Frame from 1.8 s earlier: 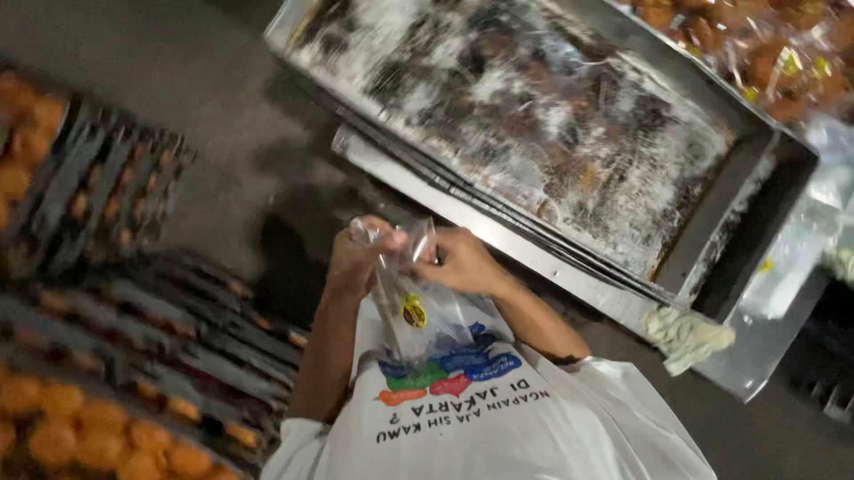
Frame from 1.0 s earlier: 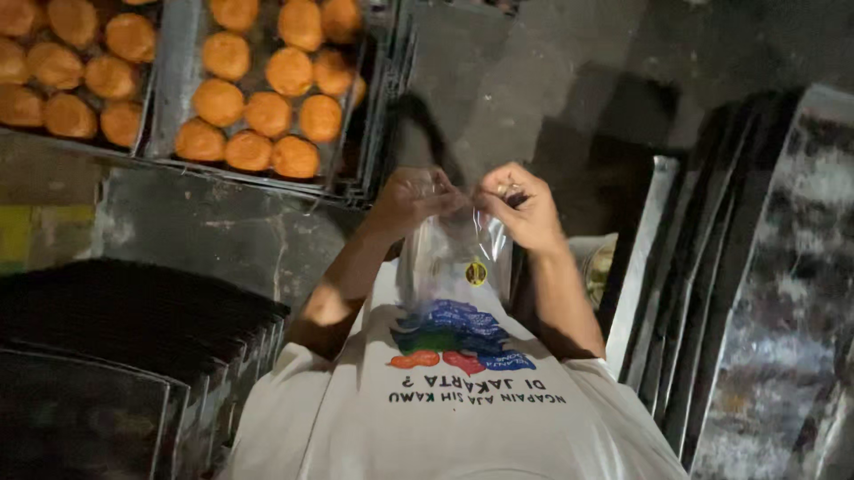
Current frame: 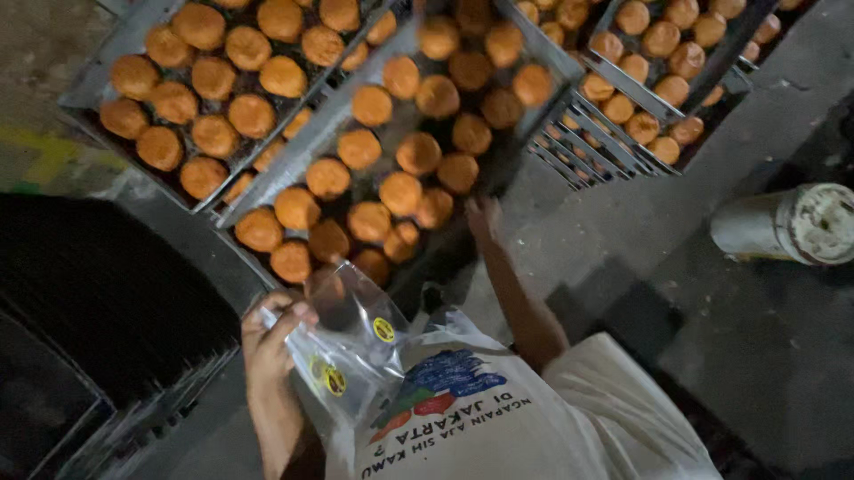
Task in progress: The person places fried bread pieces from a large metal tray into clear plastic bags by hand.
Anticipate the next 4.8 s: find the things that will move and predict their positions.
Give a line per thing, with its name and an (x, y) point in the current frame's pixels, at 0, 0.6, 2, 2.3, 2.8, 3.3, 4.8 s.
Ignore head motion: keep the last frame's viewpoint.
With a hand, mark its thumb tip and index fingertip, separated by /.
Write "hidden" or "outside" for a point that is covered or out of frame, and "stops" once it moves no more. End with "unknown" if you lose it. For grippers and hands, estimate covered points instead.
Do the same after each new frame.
bunch of clear plastic bags: (320, 371) (367, 415) (709, 118) (721, 65) (782, 11) outside outside
large metal tray: (400, 153) (480, 202) outside outside outside outside hidden
round fried bread: (324, 284) (374, 346) outside outside outside outside outside
round fried bread: (402, 241) (461, 303) outside outside stops
round fried bread: (458, 172) (530, 221) outside outside stops
round fried bread: (418, 153) (485, 198) outside outside stops
round fried bread: (370, 267) (426, 340) outside hidden hidden hidden hidden
round fried bread: (434, 208) (506, 272) outside outside stops
clear plastic bag with yellow sticker: (366, 317) (412, 360) (823, 124) (838, 54) outside outside outside
left hand: (300, 310)/(298, 312) (338, 357)/(338, 357) (811, 6)/(784, 14) outside outside outside outside
right hand: (462, 179)/(467, 186) (529, 246)/(520, 255) outside outside outside outside outside

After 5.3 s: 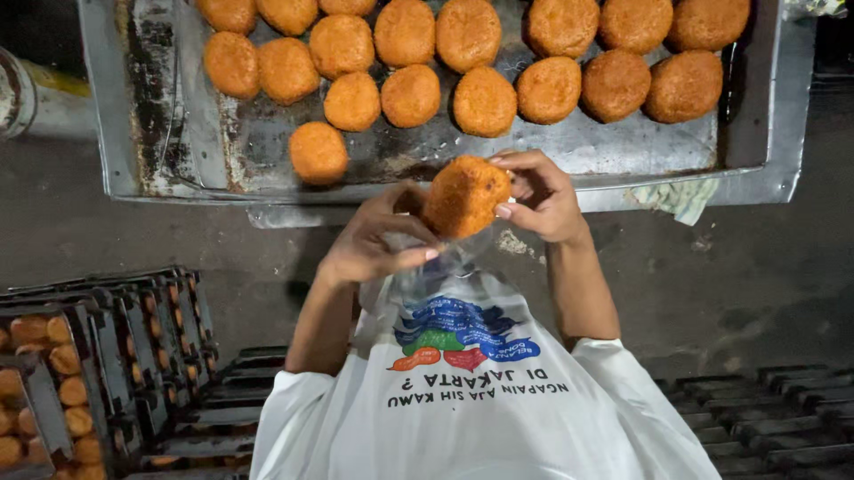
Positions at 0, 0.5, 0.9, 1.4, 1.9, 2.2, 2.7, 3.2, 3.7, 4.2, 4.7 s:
bunch of clear plastic bags: (384, 291) (363, 293) (352, 294) (364, 288) (387, 287) (396, 282) (393, 282) (422, 274) (426, 269) (415, 265) (403, 258)
round fried bread: (466, 196) (444, 174) (408, 217) (419, 216) (457, 237) (468, 232) (436, 269) hidden hidden hidden hidden
clear plastic bag with yellow sticker: (447, 260) (433, 257) (413, 274) (426, 279) (449, 271) (452, 267) (446, 278) hidden hidden hidden hidden
left hand: (430, 259)/(431, 247) (413, 263)/(421, 256) (404, 266)/(409, 254) (401, 253)/(407, 240) (431, 256)/(435, 246) (440, 253)/(444, 240) (446, 244)/(449, 232) (432, 223)/(444, 203) (438, 221)/(450, 211) (437, 209)/(435, 194) (430, 208)/(423, 182)
right hand: (502, 209)/(503, 164) (502, 189)/(511, 141) (477, 227)/(471, 189) (467, 248)/(466, 195) (491, 256)/(463, 219) (493, 249)/(480, 182) (465, 276)/(447, 248) (535, 146)/(535, 124) (450, 238)/(456, 245) (473, 217)/(481, 227) (456, 193)/(467, 201)

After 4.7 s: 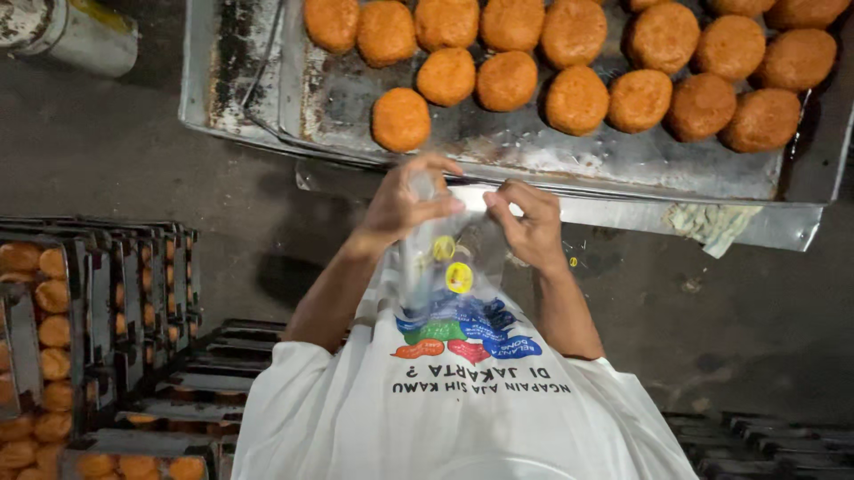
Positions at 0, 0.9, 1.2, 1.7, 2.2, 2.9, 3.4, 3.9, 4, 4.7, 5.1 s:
bunch of clear plastic bags: (422, 253) (413, 264) (401, 252) (396, 256) (424, 266) (424, 244) (427, 248) (427, 256) (426, 253) (412, 246) (415, 259)
round fried bread: (446, 76) (446, 76) (486, 81) (478, 127) (517, 209) (567, 101) hidden hidden hidden hidden hidden
round fried bread: (576, 100) (576, 100) (576, 100) (576, 100) (576, 100) (576, 100) (576, 100) (576, 100) (576, 100) (504, 142) (505, 197)
clear plastic bag with yellow sticker: (463, 267) (452, 273) (483, 205) (459, 235) (482, 248) (577, 98) hidden hidden hidden hidden hidden
clear plastic bag with yellow sticker: hidden hidden hidden hidden hidden hidden (483, 249) (482, 244) (504, 225) (468, 230) (479, 248)
left hand: (457, 209)/(454, 181) (429, 201)/(430, 208) (437, 198)/(430, 193) (441, 233)/(445, 223) (482, 236)/(487, 225) (441, 170)/(446, 141) (467, 193)/(460, 195) (439, 200)/(443, 205) (453, 184)/(449, 186) (461, 214)/(467, 203) (481, 236)/(490, 225)
right hand: (484, 198)/(493, 207) (465, 174)/(467, 206) (490, 89)/(518, 78) (520, 173)/(545, 119) (508, 240)/(492, 215) (636, 55)/(626, 73) (500, 198)/(503, 202) (510, 169)/(509, 196) (523, 138)/(535, 148) (526, 172)/(549, 129) (504, 240)/(496, 213)

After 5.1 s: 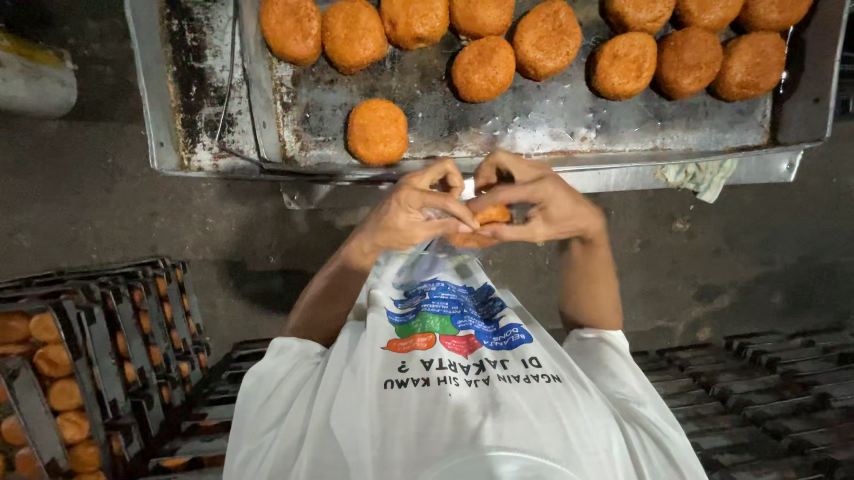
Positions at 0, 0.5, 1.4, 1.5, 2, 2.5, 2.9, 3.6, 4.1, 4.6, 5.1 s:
bunch of clear plastic bags: (398, 269) (426, 248) (416, 262) (413, 264) (389, 262) (386, 268) (380, 266) (382, 268) (376, 262) (377, 262) (391, 264)
round fried bread: (480, 224) (615, 8) hidden hidden hidden hidden hidden hidden hidden hidden hidden
round fried bread: (547, 40) (547, 40) (547, 40) (547, 40) (547, 40) (547, 40) (547, 40) (441, 148) (450, 155) (441, 182) (433, 205)
clear plastic bag with yellow sticker: (462, 249) (604, 5) hidden hidden hidden hidden hidden hidden hidden hidden hidden
clear plastic bag with yellow sticker: hidden hidden hidden hidden (424, 271) (440, 271) (465, 232) (434, 255) (442, 243) (439, 255) (448, 261)
left hand: (462, 237)/(470, 225) (424, 187)/(446, 160) (425, 195)/(427, 182) (426, 203)/(425, 191) (413, 191)/(410, 184) (416, 192)/(418, 196) (402, 186)/(401, 190) (412, 232)/(418, 222) (415, 222)/(418, 212) (418, 229)/(420, 217) (422, 230)/(422, 217)
right hand: (486, 238)/(475, 212) (632, 29)/(610, 17) (449, 202)/(469, 206) (453, 194)/(469, 207) (437, 198)/(446, 193) (445, 186)/(450, 199) (475, 132)/(486, 143) (475, 167)/(500, 106) (482, 177)/(479, 131) (491, 197)/(497, 149) (487, 204)/(456, 177)

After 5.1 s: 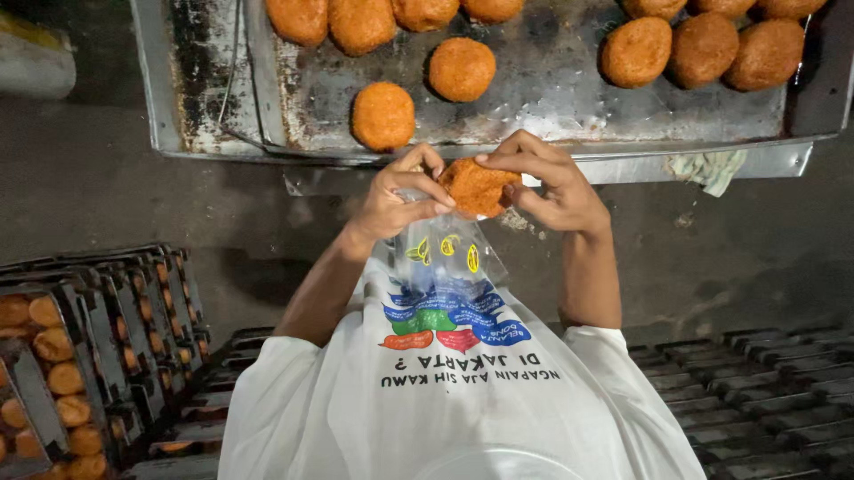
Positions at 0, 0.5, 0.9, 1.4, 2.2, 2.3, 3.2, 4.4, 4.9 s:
bunch of clear plastic bags: (416, 251) (427, 253) (431, 239) (420, 232) (403, 253) (407, 255) (377, 244) (437, 235) (443, 241)
round fried bread: (479, 187) (490, 213) (520, 208) hidden hidden hidden hidden hidden hidden
round fried bread: (383, 116) (383, 116) (383, 116) (383, 116) (383, 116) (383, 116) (439, 125) (545, 180) hidden
clear plastic bag with yellow sticker: (474, 248) (476, 244) (513, 208) hidden hidden hidden hidden hidden hidden
clear plastic bag with yellow sticker: hidden hidden hidden (468, 211) (445, 235) (446, 233) (432, 216) (538, 167) hidden
left hand: (448, 217)/(448, 204) (468, 226)/(474, 213) (465, 179)/(465, 149) (444, 171)/(446, 147) (440, 177)/(439, 190) (431, 185)/(439, 183) (430, 203)/(434, 190) (465, 163)/(461, 135) (457, 179)/(460, 173)
right hand: (513, 191)/(485, 163) (505, 210)/(486, 197) (520, 184)/(507, 175) (468, 186)/(459, 144) (461, 170)/(463, 173) (463, 160)/(463, 179) (492, 141)/(520, 65) (543, 128)/(531, 119) (476, 219)/(495, 194)

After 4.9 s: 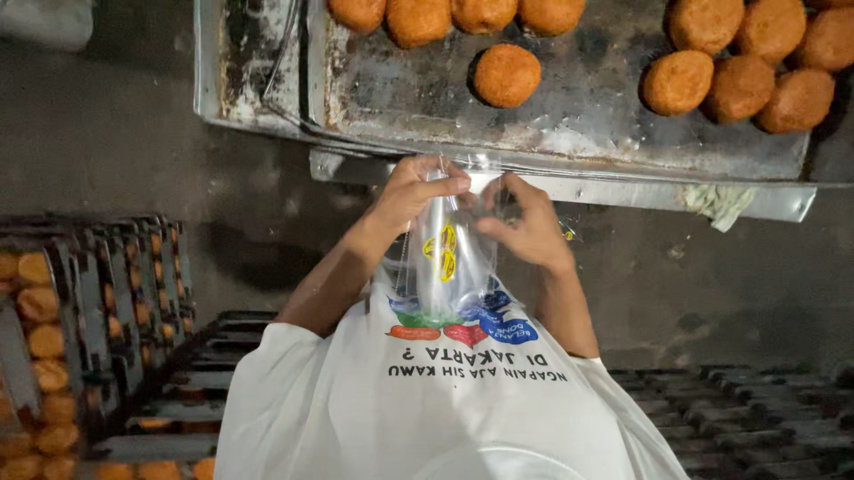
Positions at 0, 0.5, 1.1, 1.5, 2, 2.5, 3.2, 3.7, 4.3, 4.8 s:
bunch of clear plastic bags: (438, 245) (411, 241) (410, 237) (406, 223) (389, 229) (413, 227) (417, 232) (419, 240) (438, 236) (428, 242)
round fried bread: (507, 75) (507, 75) (507, 75) (507, 75) (503, 62) (526, 151) (528, 184) (504, 227) hidden hidden
clear plastic bag with yellow sticker: hidden (474, 241) (474, 225) (486, 170) (452, 203) (462, 227) (464, 227) (474, 242) hidden hidden
clear plastic bag with yellow sticker: hidden hidden hidden hidden hidden hidden hidden hidden (462, 232) (484, 236)
left hand: (459, 186)/(462, 181) (463, 186)/(448, 178) (464, 173)/(456, 178) (428, 141)/(429, 150) (447, 197)/(455, 185) (464, 198)/(473, 187) (476, 206)/(479, 197) (476, 206)/(483, 194) (453, 171)/(464, 168) (482, 172)/(473, 177)
right hand: (474, 226)/(494, 204) (506, 164)/(511, 191) (490, 162)/(492, 174) (475, 86)/(482, 67) (516, 120)/(544, 57) (507, 200)/(510, 161) (505, 211)/(488, 182) (499, 243)/(468, 222) (536, 166)/(532, 155) (512, 173)/(509, 180)

